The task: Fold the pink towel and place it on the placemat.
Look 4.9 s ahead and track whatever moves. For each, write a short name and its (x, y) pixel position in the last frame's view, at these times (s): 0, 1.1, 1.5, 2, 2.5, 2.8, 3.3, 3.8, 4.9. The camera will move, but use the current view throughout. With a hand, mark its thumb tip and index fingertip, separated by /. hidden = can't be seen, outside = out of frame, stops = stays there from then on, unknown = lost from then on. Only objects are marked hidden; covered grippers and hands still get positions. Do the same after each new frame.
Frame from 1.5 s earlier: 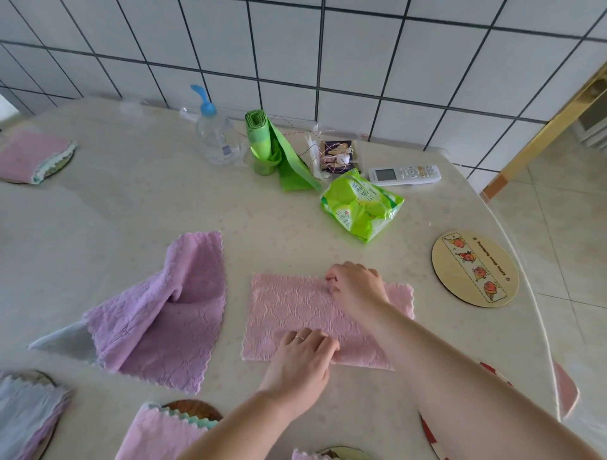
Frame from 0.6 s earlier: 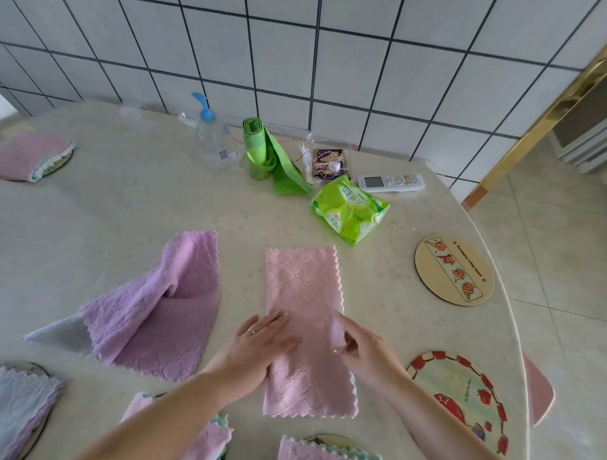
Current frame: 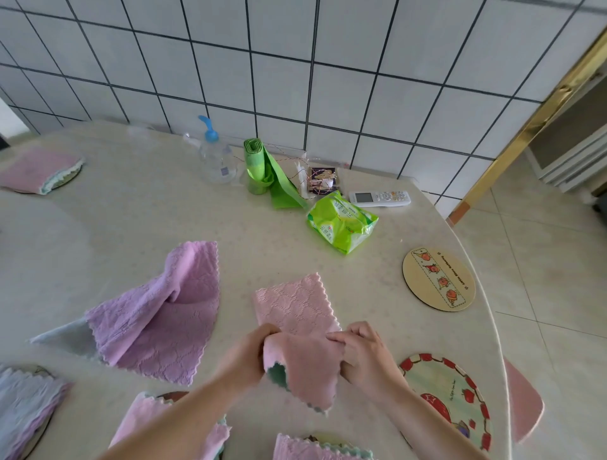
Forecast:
pink towel: (302, 337) (295, 323) (296, 322) (294, 314) (297, 314) (294, 317) (296, 317) (294, 332) (468, 426)
left hand: (269, 353)/(286, 340) (273, 320)/(282, 323) (275, 303)/(277, 292) (264, 295)/(260, 292) (265, 326)/(269, 299) (264, 337)/(265, 305) (293, 350)/(282, 314) (265, 339)/(260, 314) (406, 388)/(408, 385)
right hand: (339, 362)/(325, 338) (321, 298)/(325, 296) (327, 303)/(329, 313) (321, 290)/(321, 292) (328, 292)/(328, 294) (325, 296)/(325, 297) (310, 329)/(315, 306) (320, 325)/(323, 310) (483, 421)/(477, 422)

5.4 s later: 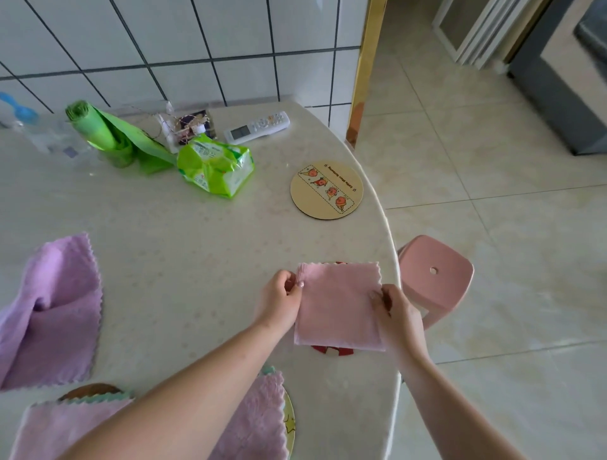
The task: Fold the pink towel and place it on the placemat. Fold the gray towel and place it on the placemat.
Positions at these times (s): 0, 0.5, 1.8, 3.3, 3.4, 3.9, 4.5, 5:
pink towel: (339, 305) (337, 302) (326, 293) stops
gray and purple towel: (47, 316) (47, 316) (52, 320) outside outside outside (74, 305) (97, 292)
left hand: (298, 281)/(296, 286) (327, 312)/(326, 287) outside/(32, 374) outside outside outside outside outside
right hand: (376, 292)/(375, 299) (349, 302)/(347, 275) (37, 380)/(64, 374) outside outside (7, 246)/outside (114, 314)/(101, 319) (124, 249)/(118, 253)

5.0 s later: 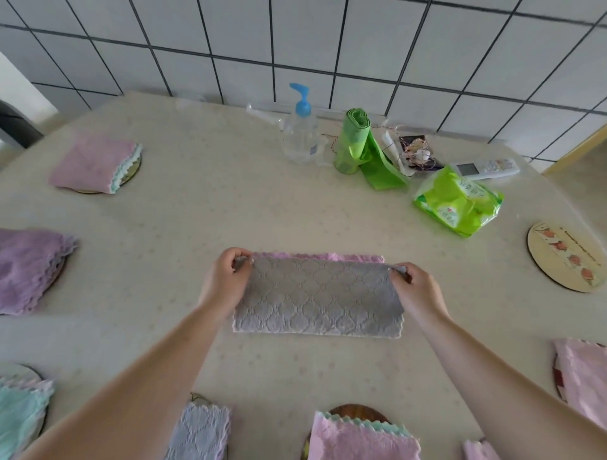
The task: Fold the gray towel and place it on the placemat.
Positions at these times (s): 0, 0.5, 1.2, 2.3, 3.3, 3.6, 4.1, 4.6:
gray and purple towel: (319, 296) (317, 290) (316, 287) (309, 292) (292, 294) (288, 295) (283, 291) (285, 286)
left hand: (250, 258)/(253, 258) (254, 251)/(252, 244) (312, 298)/(308, 273) (305, 328)/(312, 326) (267, 330)/(285, 314) (263, 314)/(261, 328) (256, 304)/(230, 262) (258, 300)/(253, 271)
right hand: (392, 271)/(387, 273) (382, 258)/(380, 262) (323, 297)/(327, 272) (324, 260)/(327, 253) (343, 300)/(326, 274) (325, 321)/(331, 309) (316, 290)/(321, 294) (317, 278)/(320, 278)

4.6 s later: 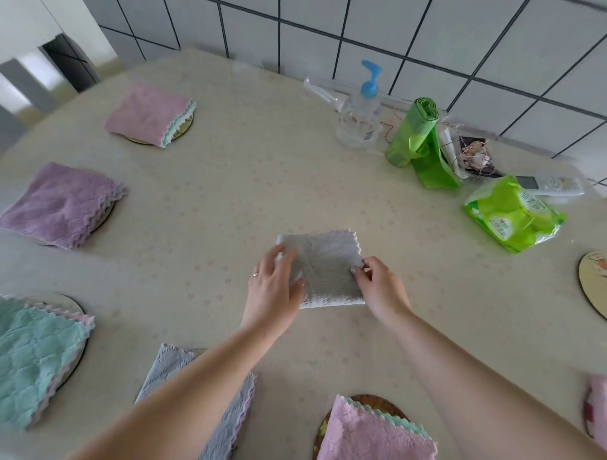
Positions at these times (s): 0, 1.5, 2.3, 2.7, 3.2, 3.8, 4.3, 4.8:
gray and purple towel: (322, 268) (339, 304) outside outside outside outside outside outside
left hand: (296, 277)/(294, 247) (287, 298)/(301, 278) outside outside outside outside outside/(594, 259) outside
right hand: (355, 266)/(357, 267) (366, 298)/(365, 291) outside outside outside outside outside outside

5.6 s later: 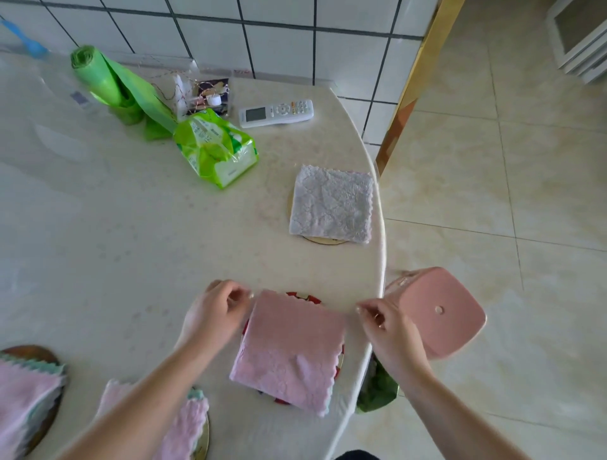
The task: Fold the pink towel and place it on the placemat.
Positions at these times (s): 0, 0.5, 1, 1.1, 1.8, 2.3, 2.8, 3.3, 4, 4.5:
pink towel: (290, 351) (291, 345) (295, 341) (294, 342) (308, 337) stops
pink towel: (166, 427) (166, 427) (166, 427) (166, 427) (172, 424) (177, 426) (179, 426) (183, 422) (204, 427) (204, 427)
pink towel: (25, 403) (25, 403) (25, 403) (25, 403) (25, 403) (25, 403) (25, 403) (25, 403) (36, 399) (50, 401)
left hand: (248, 295)/(248, 295) (247, 332)/(243, 340) (242, 342)/(243, 349) (233, 340)/(235, 335) outside/(93, 444) (98, 455)/outside (98, 459)/(103, 403) (98, 453)/(123, 404) outside outside
right hand: (360, 309)/(353, 308) (337, 337)/(342, 339) (334, 327)/(342, 329) (336, 335)/(345, 326) outside outside outside/(207, 425) outside/(189, 426) (28, 435)/(56, 405) (37, 422)/(11, 455)

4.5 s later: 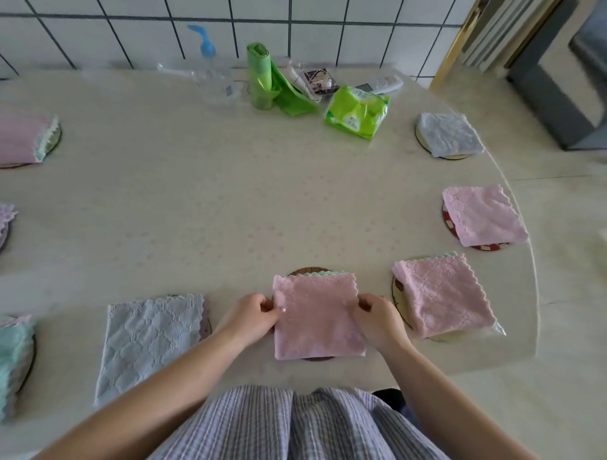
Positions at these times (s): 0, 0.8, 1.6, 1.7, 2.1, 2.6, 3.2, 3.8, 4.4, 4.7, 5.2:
pink towel: (318, 316) (318, 313) (337, 303) (337, 303) (337, 303) (337, 303) (337, 303) (337, 303) (337, 303) (337, 303) hidden
gray and purple towel: (150, 341) (150, 341) (161, 347) (162, 347) (160, 349) (153, 347) stops
mint green towel: (13, 362) (13, 362) (13, 362) (13, 362) (13, 362) (13, 362) (15, 372) (8, 373) outside outside outside
left hand: (281, 307)/(269, 319) (271, 302)/(264, 303) (93, 359)/(94, 358) (101, 359)/(101, 357) (116, 354)/(91, 376) (68, 347)/(63, 342) outside outside outside outside outside
right hand: (353, 305)/(362, 321) (340, 282)/(348, 260) (196, 347)/(193, 331) (192, 345)/(196, 327) (190, 347)/(198, 327) (144, 328)/(139, 321) (13, 368)/(14, 353) outside/(10, 346) (7, 356)/(19, 337) outside/(1, 310) outside

